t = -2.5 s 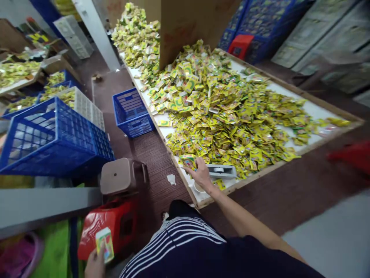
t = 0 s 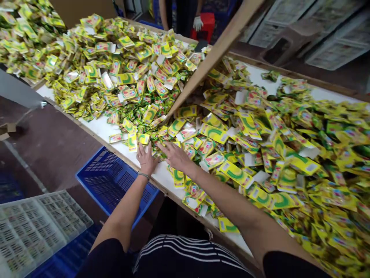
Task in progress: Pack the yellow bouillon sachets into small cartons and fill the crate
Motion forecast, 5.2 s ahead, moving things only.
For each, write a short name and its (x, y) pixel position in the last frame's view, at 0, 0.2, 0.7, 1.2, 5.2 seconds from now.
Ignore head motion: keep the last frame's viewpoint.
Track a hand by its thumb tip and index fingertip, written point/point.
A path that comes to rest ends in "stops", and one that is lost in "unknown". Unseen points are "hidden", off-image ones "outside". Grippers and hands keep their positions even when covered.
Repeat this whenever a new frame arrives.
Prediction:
empty blue plastic crate: (113, 184) (113, 184) (113, 184) (113, 184) (125, 192)
handful of green sachets: (160, 148) (160, 148) (146, 137) (174, 138) hidden
left hand: (157, 156)/(149, 143) (147, 155)/(140, 142) (144, 152)/(137, 144) (146, 151)/(137, 142) (151, 222)/(145, 214)
right hand: (165, 157)/(158, 146) (156, 152)/(147, 141) (151, 149)/(148, 145) (176, 142)/(172, 135) unknown

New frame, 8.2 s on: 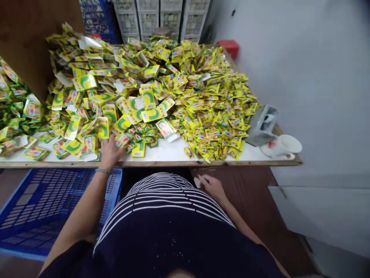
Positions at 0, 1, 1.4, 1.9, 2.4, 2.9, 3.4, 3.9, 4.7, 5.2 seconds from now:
small bunch of yellow sachets: hidden (149, 151) (145, 149) (149, 149) (158, 141) (153, 142) (143, 148) stops
left hand: (127, 146)/(114, 136) (151, 149)/(149, 151) (145, 147)/(143, 150) (144, 148)/(142, 152) (146, 136)/(142, 144) (144, 141)/(139, 144) (144, 147)/(138, 145) (134, 143)/(136, 147) (137, 146)/(133, 144) (124, 146)/(121, 144)
right hand: (198, 173)/(199, 177) (150, 153)/(152, 149) (146, 145)/(148, 147) (146, 148)/(148, 149) (157, 140)/(158, 141) (151, 140)/(152, 139) (141, 140)/(144, 141) (147, 135)/(151, 136) (138, 145)/(142, 143) (139, 149)/(138, 147)

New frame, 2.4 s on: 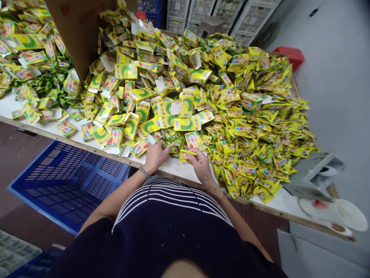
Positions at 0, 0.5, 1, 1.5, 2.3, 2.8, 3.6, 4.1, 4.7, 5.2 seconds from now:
small bunch of yellow sachets: (187, 154) (180, 154) (169, 159) (166, 156) (168, 154) (165, 153) (164, 149) (163, 150) (160, 153) hidden
small yellow and green carton: (142, 146) (142, 146) (142, 146) (142, 146) (142, 146) (142, 142) (156, 163) (156, 164) (156, 169) (157, 166)
left hand: (175, 144)/(167, 150) (172, 149)/(165, 150) (172, 159)/(164, 152) (163, 152)/(161, 153) (166, 156)/(159, 150) (149, 147)/(146, 143) (163, 160)/(160, 152) (161, 162)/(160, 152) (165, 165)/(164, 159) (166, 160)/(164, 155)
right hand: (186, 154)/(186, 154) (180, 152)/(179, 150) (171, 151)/(171, 150) (178, 147)/(180, 147) (165, 155)/(168, 151) (162, 155)/(162, 152) (161, 152)/(161, 149) (161, 150)/(163, 151) (163, 156)/(158, 141) (159, 155)/(154, 145)

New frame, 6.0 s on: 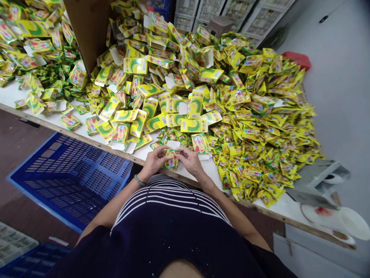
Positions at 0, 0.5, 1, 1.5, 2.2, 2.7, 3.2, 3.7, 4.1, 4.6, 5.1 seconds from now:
small yellow and green carton: (172, 159) (175, 160) (176, 159) (174, 160) (174, 160) (177, 160) (174, 160) (171, 150) stops
left hand: (174, 157)/(171, 148) (177, 158)/(168, 147) (176, 159)/(172, 147) (175, 157)/(174, 148) (175, 158)/(170, 148) (175, 159)/(174, 150) (174, 157)/(174, 149) (156, 154)/(155, 146) (144, 149)/(139, 142) (157, 149)/(157, 149) (170, 150)/(165, 150)
right hand: (175, 154)/(174, 152) (177, 151)/(175, 150) (177, 149)/(175, 149) (176, 153)/(173, 150) (175, 151)/(172, 144) (177, 151)/(174, 150) (178, 154)/(172, 151) (187, 153)/(183, 146) (177, 153)/(177, 150) (181, 158)/(179, 153) (206, 146)/(199, 143)

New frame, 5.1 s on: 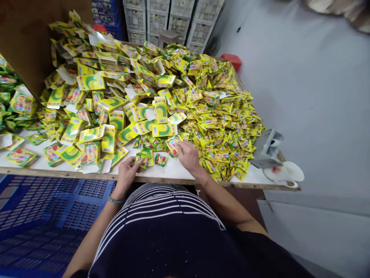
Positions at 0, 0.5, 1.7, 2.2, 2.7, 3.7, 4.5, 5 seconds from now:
small yellow and green carton: (147, 158) (147, 158) (147, 158) (147, 158) (149, 159) (144, 164) stops
small bunch of yellow and green sachets: (140, 159) (144, 156) (161, 159) (173, 149) (165, 155) (156, 144) (148, 150) (143, 150)
left hand: (145, 159)/(143, 160) (149, 156)/(146, 155) (157, 164)/(150, 157) (133, 157)/(127, 155) (146, 158)/(138, 154) (147, 162)/(146, 156) (148, 164)/(146, 157) (147, 162)/(144, 154)
right hand: (178, 146)/(172, 145) (180, 136)/(182, 138) (158, 161)/(158, 156) (167, 150)/(168, 146) (160, 157)/(161, 154) (152, 146)/(151, 142) (145, 154)/(153, 155) (144, 149)/(147, 153)

